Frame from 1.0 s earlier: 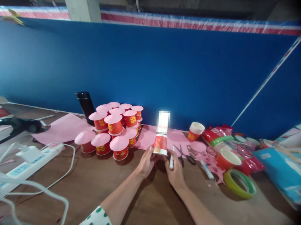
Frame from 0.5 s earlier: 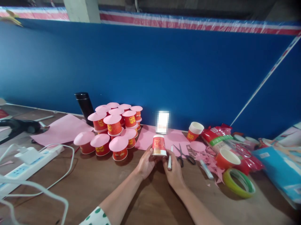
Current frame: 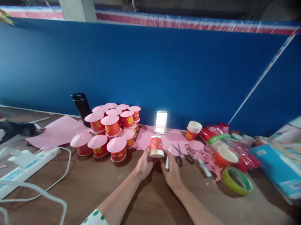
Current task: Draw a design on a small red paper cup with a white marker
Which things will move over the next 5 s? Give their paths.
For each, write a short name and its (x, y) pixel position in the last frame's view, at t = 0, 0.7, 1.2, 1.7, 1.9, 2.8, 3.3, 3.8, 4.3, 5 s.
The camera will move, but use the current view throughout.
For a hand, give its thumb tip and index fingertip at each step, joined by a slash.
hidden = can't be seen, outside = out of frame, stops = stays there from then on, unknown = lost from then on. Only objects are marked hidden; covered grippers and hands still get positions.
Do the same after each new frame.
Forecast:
white marker: (168, 160) (169, 160) (176, 164) (172, 163) stops
right hand: (163, 159)/(162, 151) (166, 158)/(164, 149) (171, 163)/(166, 158) (168, 163)/(164, 162) (167, 163)/(164, 162) (167, 162)/(164, 161) (166, 162)/(163, 161) (167, 162)/(164, 164) stops

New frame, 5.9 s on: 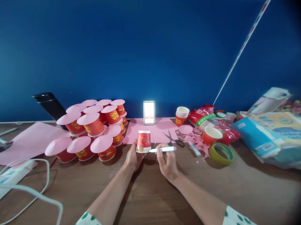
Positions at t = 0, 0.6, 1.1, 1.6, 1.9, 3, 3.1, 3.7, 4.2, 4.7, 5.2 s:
white marker: (163, 149) (163, 148) (164, 148) (163, 148) (167, 148) (159, 153) (158, 154) (161, 153) stops
right hand: (159, 149)/(156, 152) (160, 148)/(157, 151) (160, 147)/(158, 152) (161, 147)/(158, 152) (163, 147)/(159, 151) (155, 152)/(149, 147) (155, 152)/(149, 147) (158, 153)/(153, 153) stops

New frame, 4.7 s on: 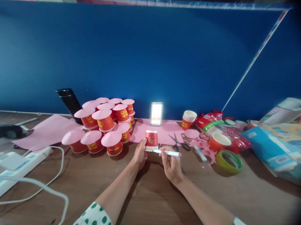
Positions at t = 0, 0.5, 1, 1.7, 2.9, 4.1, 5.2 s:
right hand: (163, 151)/(160, 153) (164, 150)/(161, 152) (165, 149)/(161, 152) (167, 149)/(163, 153) stops

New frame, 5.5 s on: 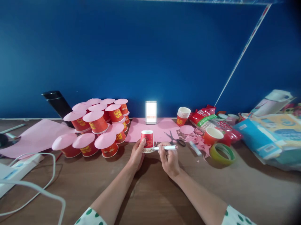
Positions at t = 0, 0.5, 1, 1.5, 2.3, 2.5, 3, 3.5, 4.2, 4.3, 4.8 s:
white marker: (165, 148) (165, 148) (165, 148) (165, 148) (166, 147) (171, 144) (160, 148) stops
left hand: (146, 139)/(150, 138) (145, 138)/(150, 138) (145, 138)/(149, 139) (145, 139)/(150, 138) (143, 138)/(149, 139) (142, 137)/(146, 139) (140, 138)/(144, 137) (141, 139)/(143, 139) (140, 139)/(142, 139) (139, 139)/(141, 139) (138, 140)/(144, 138)
right hand: (162, 146)/(158, 151) (161, 146)/(158, 151) (161, 147)/(157, 151) (162, 146)/(158, 151) (163, 145)/(159, 150) (167, 143)/(162, 148) (159, 145)/(156, 138) (156, 146)/(154, 139) (156, 150)/(152, 141) (156, 149)/(153, 141) (152, 152)/(151, 144)

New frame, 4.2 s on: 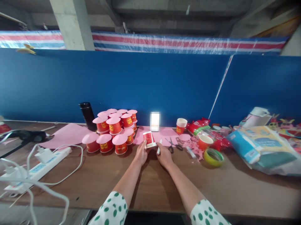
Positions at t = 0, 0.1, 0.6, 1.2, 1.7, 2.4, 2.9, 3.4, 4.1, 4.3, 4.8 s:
right hand: (158, 151)/(155, 143) (159, 150)/(156, 144) (155, 152)/(154, 145) (155, 152)/(153, 150) (156, 153)/(152, 151) (154, 154)/(152, 152) stops

